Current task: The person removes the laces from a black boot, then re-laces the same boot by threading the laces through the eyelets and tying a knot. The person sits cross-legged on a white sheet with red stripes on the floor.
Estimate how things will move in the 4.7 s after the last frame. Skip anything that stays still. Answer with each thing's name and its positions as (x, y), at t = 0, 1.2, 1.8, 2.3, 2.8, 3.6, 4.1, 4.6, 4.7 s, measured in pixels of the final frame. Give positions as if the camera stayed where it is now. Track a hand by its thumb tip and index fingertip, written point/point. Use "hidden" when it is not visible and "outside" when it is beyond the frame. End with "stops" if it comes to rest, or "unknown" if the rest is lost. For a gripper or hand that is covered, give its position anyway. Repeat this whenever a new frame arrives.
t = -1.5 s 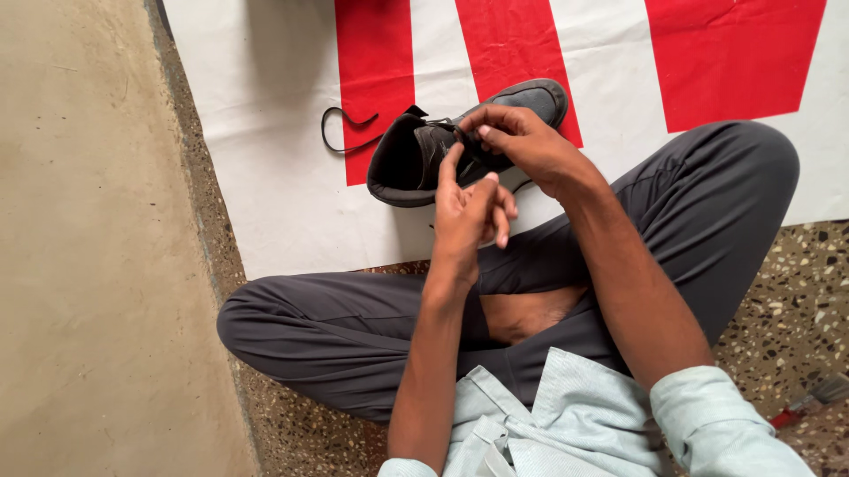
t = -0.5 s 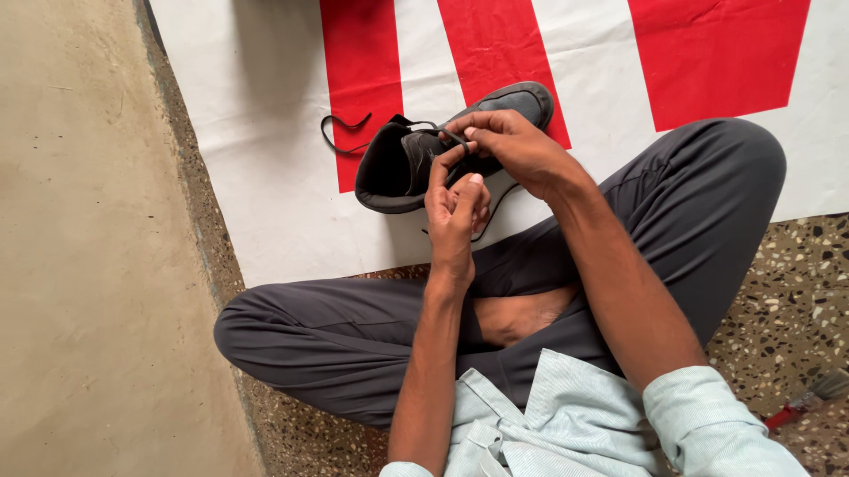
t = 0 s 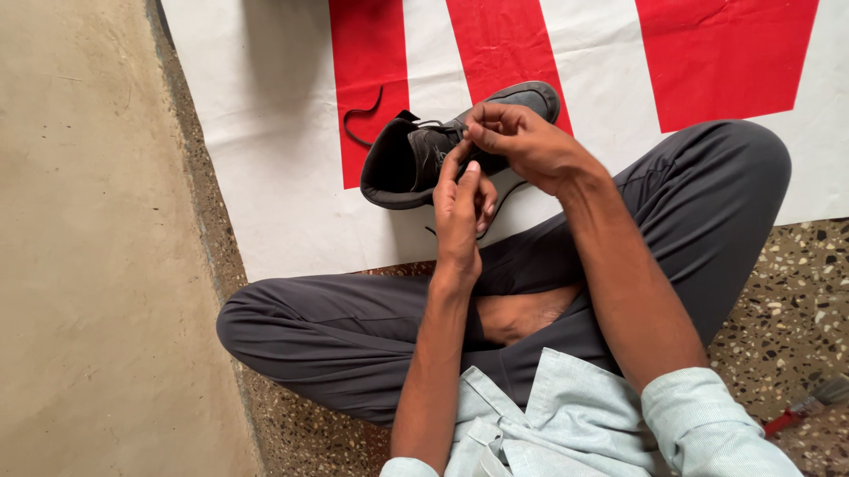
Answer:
black shoelace: (459, 131) (460, 130) (455, 159) (461, 160) (469, 168) (462, 165) (463, 176) stops
left hand: (471, 165)/(481, 141) (495, 179)/(505, 181) (447, 154)/(480, 150) (443, 155)/(469, 180) (490, 206)/(494, 226) (443, 147)/(465, 153) (452, 155)/(458, 170) (469, 188)/(472, 196) (472, 191)/(472, 201)
right hand: (470, 132)/(466, 138) (468, 134)/(461, 133) (474, 196)/(473, 190) (482, 165)/(469, 168) (475, 147)/(463, 172) (477, 181)/(475, 181) (473, 173)/(464, 186) (467, 160)/(461, 172) (465, 162)/(459, 172)

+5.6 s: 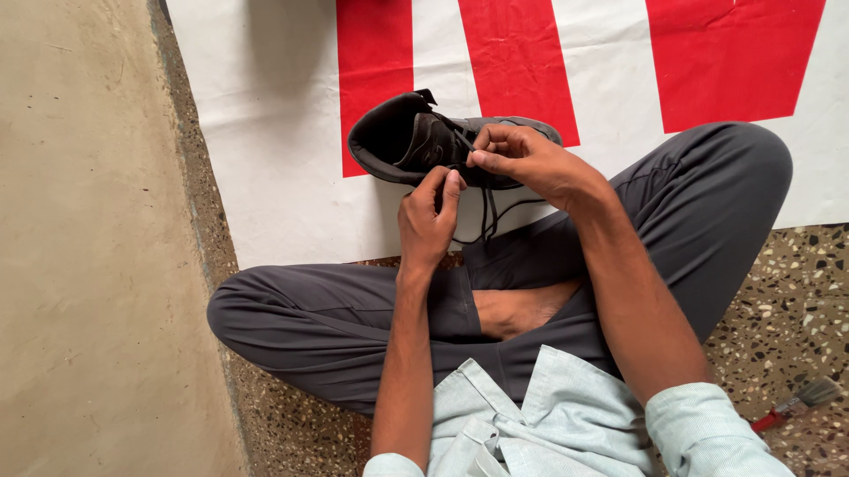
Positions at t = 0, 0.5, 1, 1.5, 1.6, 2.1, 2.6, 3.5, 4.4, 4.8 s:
black shoelace: (479, 166) (498, 164) (503, 149) (482, 149) (481, 146) (481, 130) (486, 139) (486, 139) (486, 136) (480, 144)
left hand: (456, 172)/(460, 185) (455, 181)/(456, 177) (457, 179)/(456, 180) (475, 177)/(465, 181) (474, 173)/(465, 181) (465, 176)/(462, 175) (427, 182)/(421, 175) (440, 135)/(428, 141) (388, 175)/(393, 164) (408, 189)/(420, 192)
right hand: (471, 160)/(475, 164) (524, 107)/(524, 108) (594, 50)/outside (474, 162)/(486, 152) (484, 146)/(491, 139) (510, 71)/(511, 56) (537, 51)/(549, 17) (508, 115)/(511, 93) (493, 150)/(493, 141) (469, 172)/(478, 169)

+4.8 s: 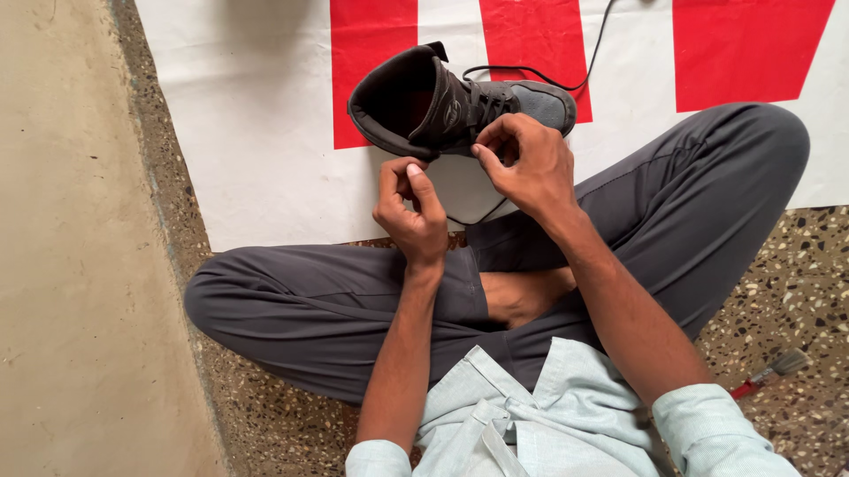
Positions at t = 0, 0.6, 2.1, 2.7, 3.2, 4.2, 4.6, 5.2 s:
black boot: (456, 109) (460, 105) (460, 107) (460, 106) (459, 108) (492, 113) stops
black shoelace: (486, 119) (484, 117) (481, 103) (483, 98) (483, 93) (488, 96) (487, 93) (480, 89)
left hand: (411, 165)/(422, 169) (445, 165)/(456, 167) (461, 161)/(472, 163) (460, 161)/(472, 163) (463, 160)/(474, 162) (486, 154)/(490, 138) (493, 109)/(489, 94) (511, 53)/(496, 51)
right hand: (474, 149)/(483, 146) (467, 144)/(485, 140) (494, 98)/(492, 85) (491, 92)/(494, 85) (483, 91)/(484, 84) (511, 86)/(516, 74) (510, 88)/(515, 72) (492, 114)/(497, 93)

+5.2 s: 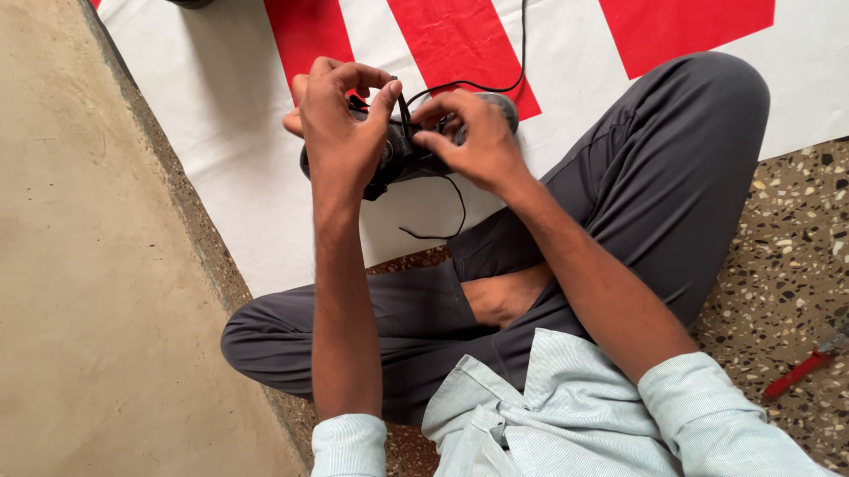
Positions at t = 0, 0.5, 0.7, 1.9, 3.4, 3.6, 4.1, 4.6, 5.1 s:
black boot: (407, 140) (405, 143) (406, 142) (405, 145) (409, 148) (412, 144) (404, 133) (395, 129) (384, 138)
black shoelace: (407, 117) (414, 115) (422, 107) (410, 112) (414, 91) (418, 100) (415, 108) (409, 122) (400, 148)
left hand: (402, 87)/(389, 89) (391, 135)/(402, 121) (418, 146)/(411, 130) (396, 90)/(382, 85) outside (368, 50)/(358, 45) (385, 188)/(381, 176) (388, 189)/(382, 180) (411, 182)/(405, 171)
right hand: (418, 139)/(418, 118) (416, 123)/(422, 113) (429, 103)/(433, 96) (410, 140)/(410, 126) (446, 90)/(436, 94) (438, 115)/(434, 115) (420, 153)/(429, 142) (419, 163)/(427, 156) (422, 185)/(419, 173)

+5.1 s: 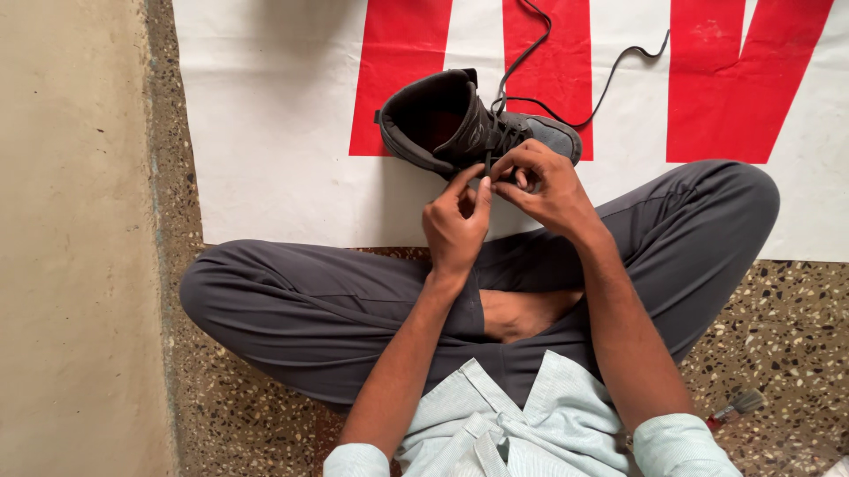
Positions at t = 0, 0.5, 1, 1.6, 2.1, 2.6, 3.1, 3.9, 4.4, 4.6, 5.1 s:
black boot: (475, 131) (479, 133) (481, 134) (483, 134) (483, 134) (483, 134) (483, 134) (483, 134) (483, 134) (483, 134) (405, 75)
black shoelace: (494, 146) (500, 151) (498, 156) (504, 159) (500, 173) (496, 182) (510, 183) (493, 191) (488, 190) (484, 185) (425, 130)
left hand: (488, 181)/(483, 169) (481, 182)/(501, 188) (480, 181)/(502, 182) (515, 208)/(518, 214) (498, 198)/(501, 208) (492, 188)/(498, 194) (517, 221)/(516, 229) (491, 195)/(494, 199) (488, 218)/(483, 210) (478, 203)/(473, 192) (427, 158)/(426, 158)
right hand: (496, 188)/(497, 176) (520, 161)/(508, 164) (505, 192)/(505, 193) (516, 173)/(507, 181) (505, 195)/(502, 202) (500, 242)/(500, 242) (522, 156)/(507, 168) (495, 236)/(500, 237) (552, 168)/(563, 148) (562, 170)/(594, 128) (515, 137)/(528, 87)

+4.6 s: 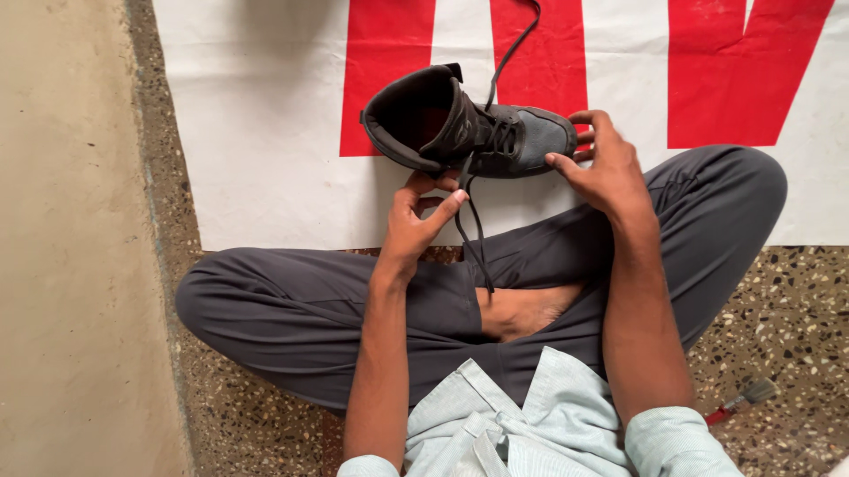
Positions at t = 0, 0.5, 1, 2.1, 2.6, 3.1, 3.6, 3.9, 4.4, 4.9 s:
black boot: (464, 126) (382, 68) (383, 56) stops
black shoelace: (467, 178) (404, 124) (425, 138) (419, 146) (428, 144) (431, 144) (463, 133) (452, 133) (434, 163) (426, 157)
left hand: (461, 196)/(457, 185) (407, 152)/(407, 152) (443, 153)/(439, 150) unknown
right hand: (546, 160)/(577, 117) (497, 128)/(508, 77) (473, 142)/(469, 119) (504, 141)/(510, 120) (504, 139)/(510, 119) (515, 143)/(519, 128) (552, 105)/(563, 73) (511, 156)/(513, 150) (571, 105)/(587, 84) (535, 127)/(538, 111)

